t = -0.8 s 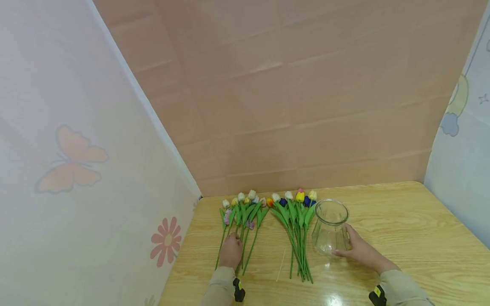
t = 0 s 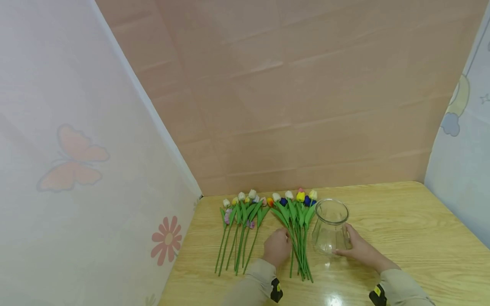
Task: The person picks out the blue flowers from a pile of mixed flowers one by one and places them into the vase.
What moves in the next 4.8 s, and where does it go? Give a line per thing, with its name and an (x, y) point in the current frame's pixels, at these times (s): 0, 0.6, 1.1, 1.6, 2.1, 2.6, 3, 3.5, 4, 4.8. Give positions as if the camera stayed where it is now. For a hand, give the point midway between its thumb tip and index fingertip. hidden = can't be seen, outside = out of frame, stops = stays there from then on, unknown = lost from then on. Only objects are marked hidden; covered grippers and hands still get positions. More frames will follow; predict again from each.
orange tulip: (286, 229) (288, 231) (287, 231) (279, 230) (259, 222) (250, 225) stops
left hand: (294, 243) (303, 254) (296, 243) (286, 239) (266, 234) (253, 237) (252, 245) (269, 238) (296, 247) (298, 245)

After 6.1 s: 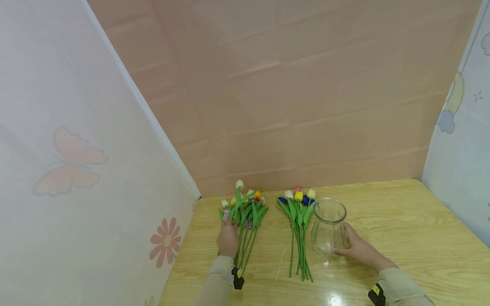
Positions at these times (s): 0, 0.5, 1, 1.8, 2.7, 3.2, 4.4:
white tulip: (233, 218) (232, 227) stops
pale pink tulip: (292, 230) (292, 230) (292, 230) (292, 230) (285, 229) (267, 215) (228, 227)
left hand: (238, 227) (236, 236) (243, 230) (296, 244) (288, 239) (272, 222) (233, 230)

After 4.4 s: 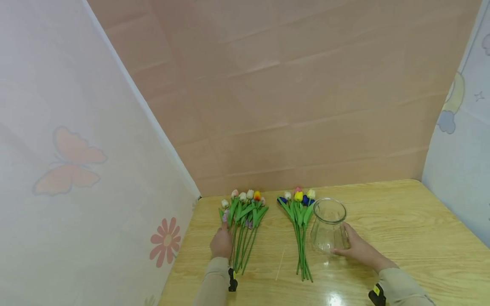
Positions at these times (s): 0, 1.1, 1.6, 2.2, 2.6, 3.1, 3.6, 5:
yellow tulip: (300, 231) (300, 231) (300, 231) (300, 231) (298, 231) (295, 230) (285, 221) (243, 224)
left hand: (233, 230) (282, 230) (308, 250) (306, 250) (307, 251) (303, 245) (289, 225) (246, 234)

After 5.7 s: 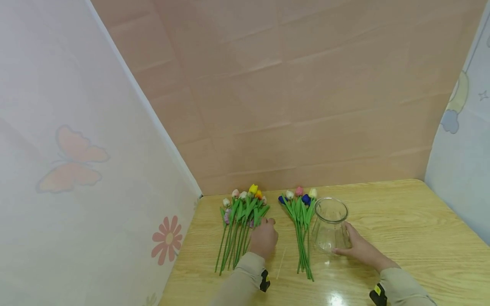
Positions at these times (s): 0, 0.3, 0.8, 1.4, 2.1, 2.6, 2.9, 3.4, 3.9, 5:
cream tulip: (309, 229) (309, 229) (309, 229) (308, 230) (280, 209) (247, 207) (239, 214) (236, 220) stops
left hand: (278, 229) (297, 240) (312, 251) (314, 254) (286, 218) (253, 214) (245, 222) (242, 232) (246, 229) (299, 246)

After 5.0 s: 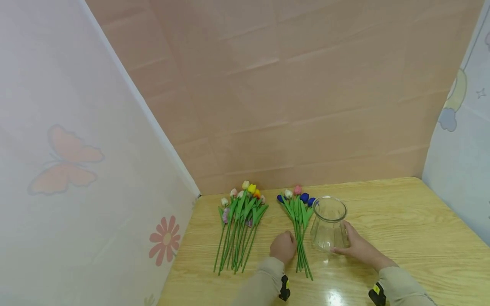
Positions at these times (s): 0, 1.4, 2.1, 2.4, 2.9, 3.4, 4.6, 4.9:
white tulip: (296, 229) (273, 218) (233, 216) (231, 219) stops
pink tulip: (297, 225) (297, 225) (297, 225) (297, 225) (297, 225) (297, 225) (295, 227) (286, 227)
left hand: (298, 245) (278, 224) (240, 221) (238, 227) (238, 231) (275, 224) (300, 242) (290, 230)

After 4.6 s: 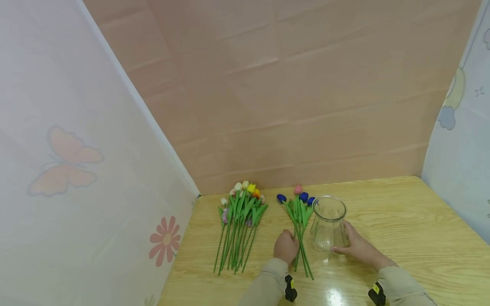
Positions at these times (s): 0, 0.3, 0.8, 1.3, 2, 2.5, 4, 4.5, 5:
pink tulip: (295, 227) (285, 227) (267, 209) (236, 210) (234, 218) stops
blue tulip: (297, 231) (297, 231) (297, 231) (297, 231) (297, 231) (297, 231) (296, 231) (288, 205) (292, 203)
left hand: (300, 242) (290, 230) (271, 214) (240, 217) (238, 229) (253, 223) (305, 248) (294, 223) (293, 221)

